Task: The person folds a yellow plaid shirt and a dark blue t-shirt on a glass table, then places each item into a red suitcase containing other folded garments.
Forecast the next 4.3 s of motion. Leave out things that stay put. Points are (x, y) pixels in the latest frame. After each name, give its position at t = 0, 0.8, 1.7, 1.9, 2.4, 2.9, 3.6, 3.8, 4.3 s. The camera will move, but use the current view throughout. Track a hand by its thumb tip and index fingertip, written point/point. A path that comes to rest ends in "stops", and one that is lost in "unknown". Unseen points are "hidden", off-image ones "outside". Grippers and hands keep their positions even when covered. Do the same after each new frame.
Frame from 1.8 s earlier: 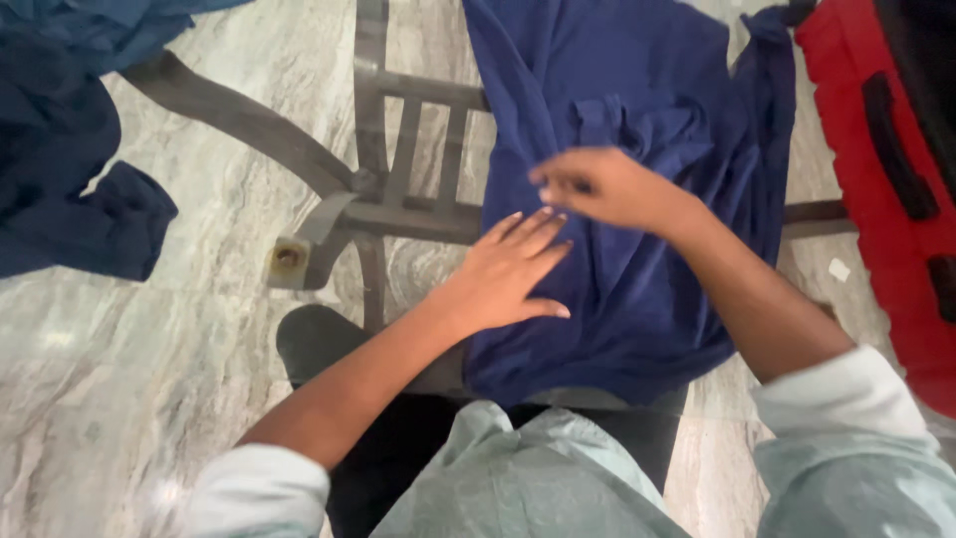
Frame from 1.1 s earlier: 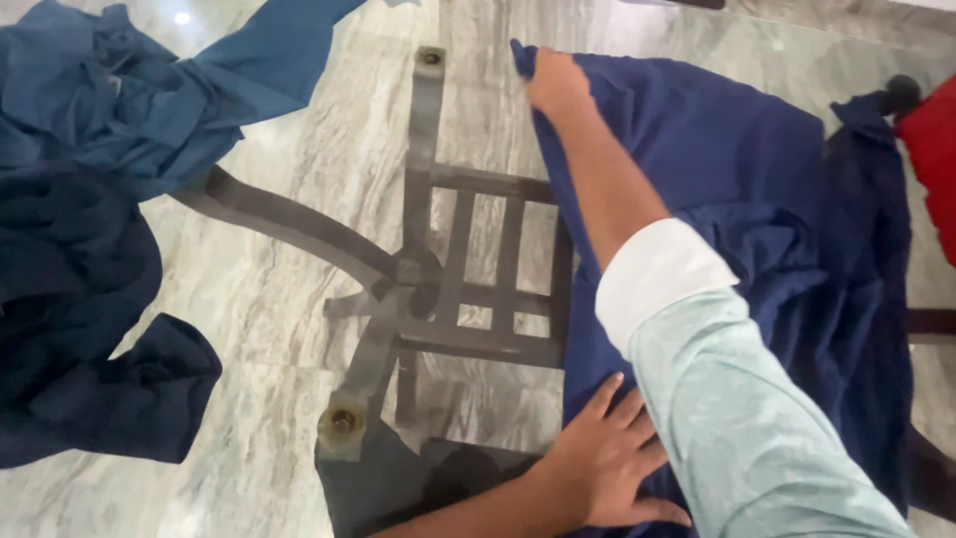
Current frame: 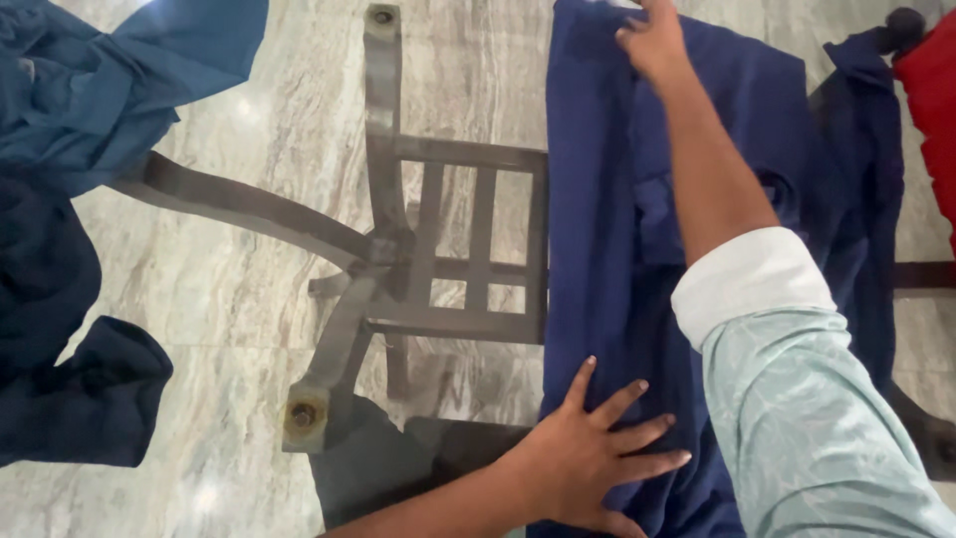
dark blue long-sleeve t-shirt: (687, 262) (689, 316) (653, 274) (650, 270) (643, 302) (658, 302) (644, 284) (652, 295) (687, 323)
left hand: outside/(680, 461) outside/(654, 458) outside/(624, 467) outside/(626, 471) outside/(619, 496) outside/(634, 476) outside/(613, 462) outside/(606, 460) (616, 522)/(614, 434)
right hand: (618, 30)/outside (609, 160)/(624, 125) (886, 79)/(922, 72) (825, 82)/(860, 70) (646, 0)/outside (588, 109)/(596, 71) outside (577, 49)/(572, 38) (661, 311)/(669, 248)

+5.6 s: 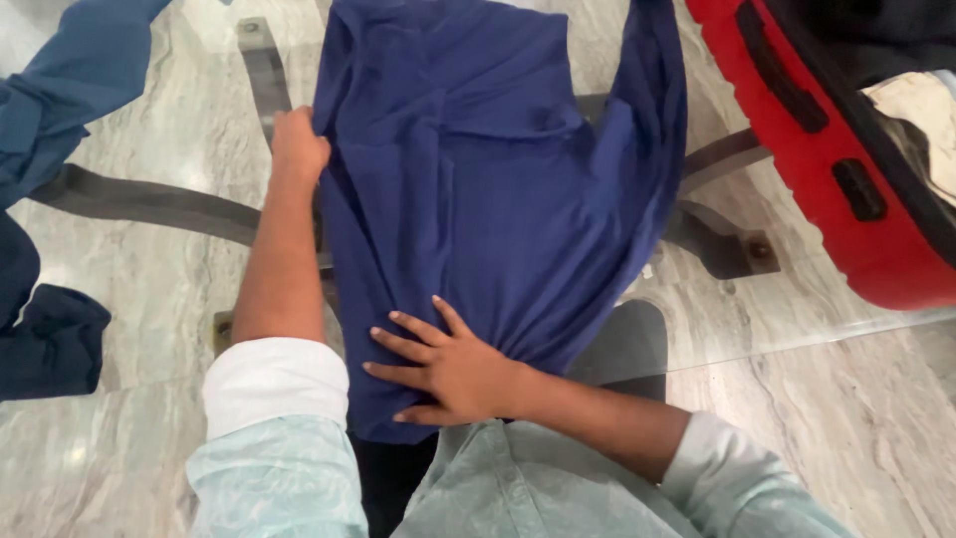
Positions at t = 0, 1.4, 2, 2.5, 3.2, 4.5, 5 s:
dark blue long-sleeve t-shirt: (466, 209) (447, 217) (464, 221) (446, 233) (424, 232) (446, 234) (412, 235)
left hand: (326, 139)/(312, 110) (464, 400)/(430, 342) (567, 406)/(578, 392) (567, 431)/(604, 403) (538, 375)/(558, 334) (581, 388)/(582, 380) (538, 403)/(537, 397)
right hand: (403, 419)/(373, 367) (620, 139)/(636, 113) (764, 135)/(726, 114) (453, 163)/(447, 162) (531, 29)/(545, 26) (519, 6)/(529, 1) outside

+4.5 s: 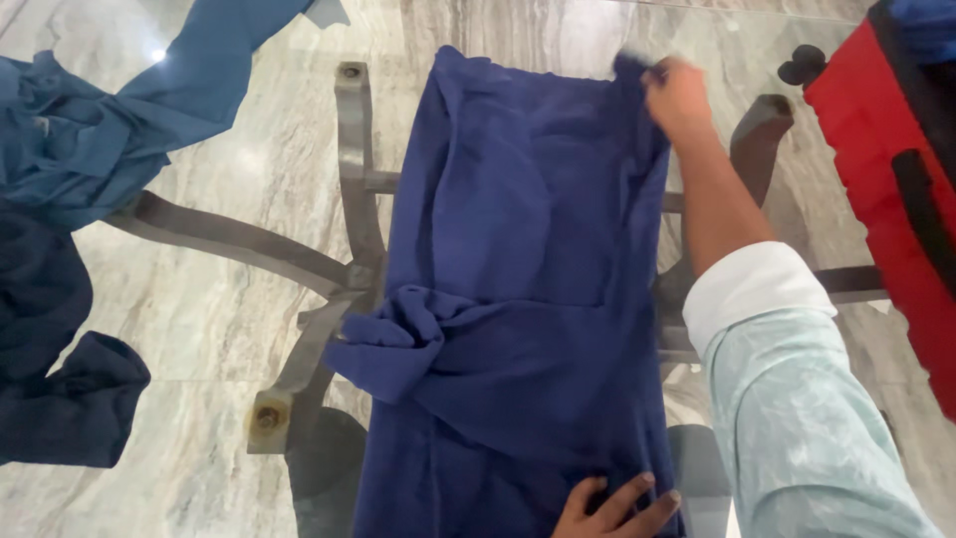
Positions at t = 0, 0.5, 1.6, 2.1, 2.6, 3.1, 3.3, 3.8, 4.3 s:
dark blue long-sleeve t-shirt: (523, 306) (490, 306) (474, 269) (500, 252) (527, 225) (527, 229) (537, 246) (498, 256) (502, 269)
left hand: (646, 523)/(649, 513) (600, 536)/(599, 526) (293, 381)/(358, 325) (307, 353)/(306, 305) (301, 301)/(281, 293) (292, 314)/(273, 287) (281, 320)/(271, 294) (300, 290)/(278, 270) (350, 315)/(345, 285)
right hand: (646, 79)/(656, 74) (536, 48)/(549, 53) (631, 240)/(645, 201) (630, 164)/(646, 125) (695, 213)/(724, 175) (782, 253)/(789, 231) (812, 282)/(807, 253) (766, 259)/(766, 232) (606, 216)/(617, 185)

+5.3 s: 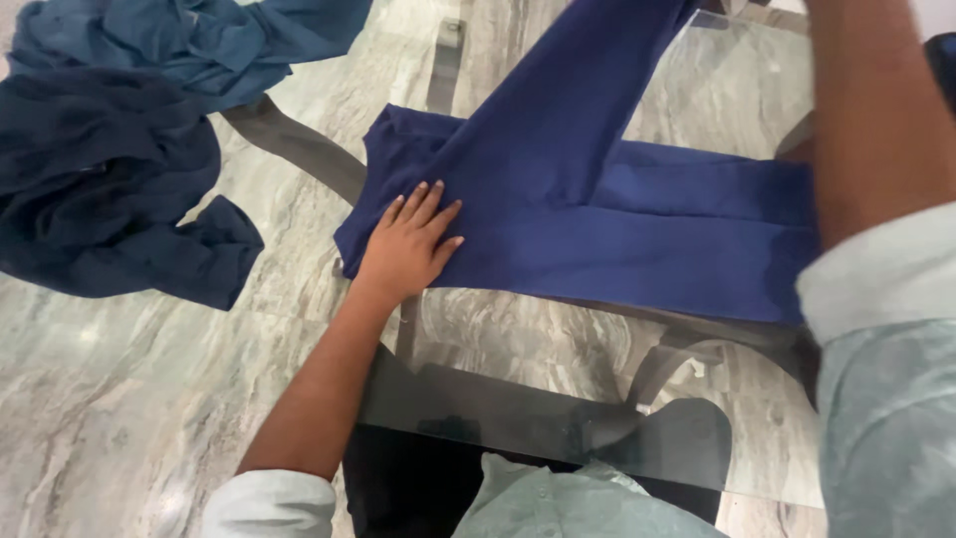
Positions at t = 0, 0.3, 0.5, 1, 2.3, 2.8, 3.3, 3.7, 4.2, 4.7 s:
dark blue long-sleeve t-shirt: (583, 216) (583, 218) (584, 219) (581, 220) (572, 219) (568, 219) (574, 220) (603, 231) (602, 232) (610, 223)
left hand: (460, 241)/(457, 204) (459, 240)/(446, 199) (459, 238)/(445, 196) (462, 209)/(465, 177) (446, 205)/(451, 203) (446, 203)/(451, 201) (476, 209)/(460, 187) (424, 175)/(406, 149) (382, 158)/(373, 131) (381, 159)/(374, 129)

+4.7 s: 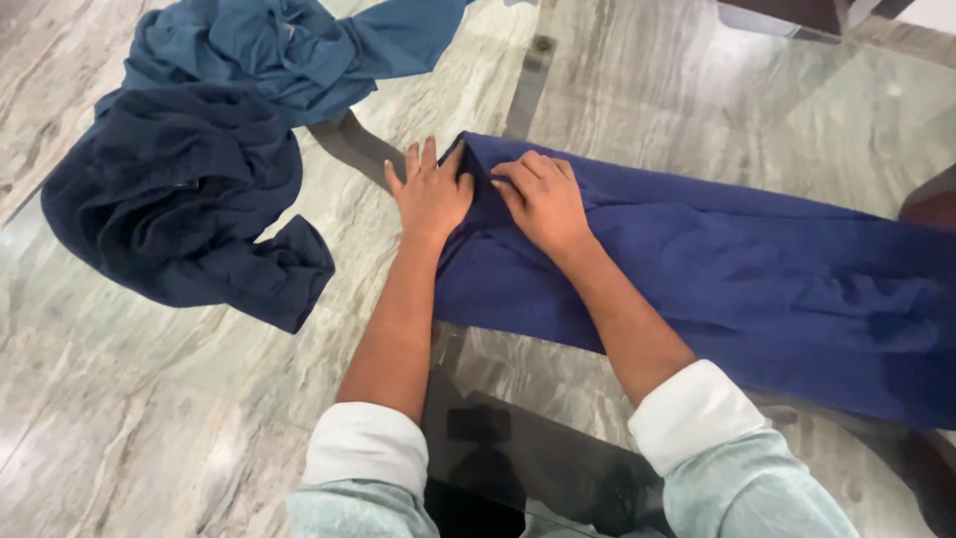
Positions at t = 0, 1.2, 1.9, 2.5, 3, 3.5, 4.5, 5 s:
dark blue long-sleeve t-shirt: (695, 269) (700, 272) (683, 252) (647, 259) (641, 248) (649, 254) (615, 253) (638, 250)
left hand: (463, 177)/(459, 146) (422, 269)/(437, 255) (555, 294)/(540, 227) (896, 354)/(891, 289) (912, 358)/(894, 292) (892, 344)/(884, 304) (774, 201)/(747, 185) (821, 236)/(827, 210)
right hand: (497, 193)/(497, 182) (514, 263)/(510, 230) (755, 297)/(781, 248) (940, 313)/outside (936, 291)/(944, 289) (872, 279)/(903, 240) (871, 308)/(892, 280) (808, 316)/(851, 269)

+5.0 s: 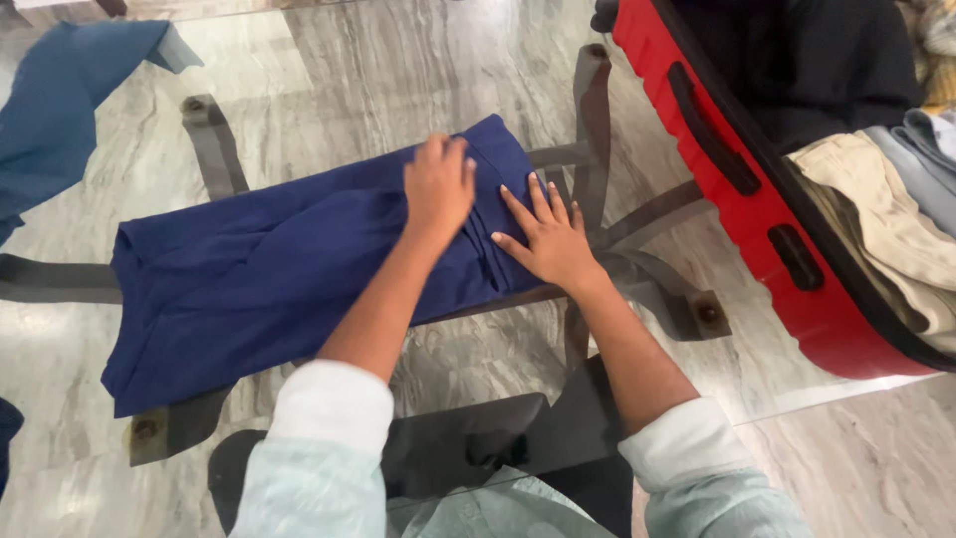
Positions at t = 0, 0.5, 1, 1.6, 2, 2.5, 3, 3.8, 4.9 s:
dark blue long-sleeve t-shirt: (336, 262) (326, 273) (379, 246) (416, 251) (396, 264) (373, 297) (376, 286) (353, 247) (358, 243)
left hand: (473, 173)/(463, 151) (336, 359)/(294, 315) (314, 251)/(288, 212) (294, 192)/(270, 175) (356, 298)/(329, 259) (308, 334)/(285, 302) (327, 342)/(286, 297) (285, 335)/(253, 310) (289, 322)/(277, 311)
right hand: (495, 241)/(504, 188) (490, 239)/(490, 198) (498, 297)/(494, 250) (457, 390)/(450, 324) (496, 304)/(498, 261) (477, 392)/(466, 340) (302, 230)/(294, 185) (280, 171)/(285, 133) (474, 301)/(486, 279)

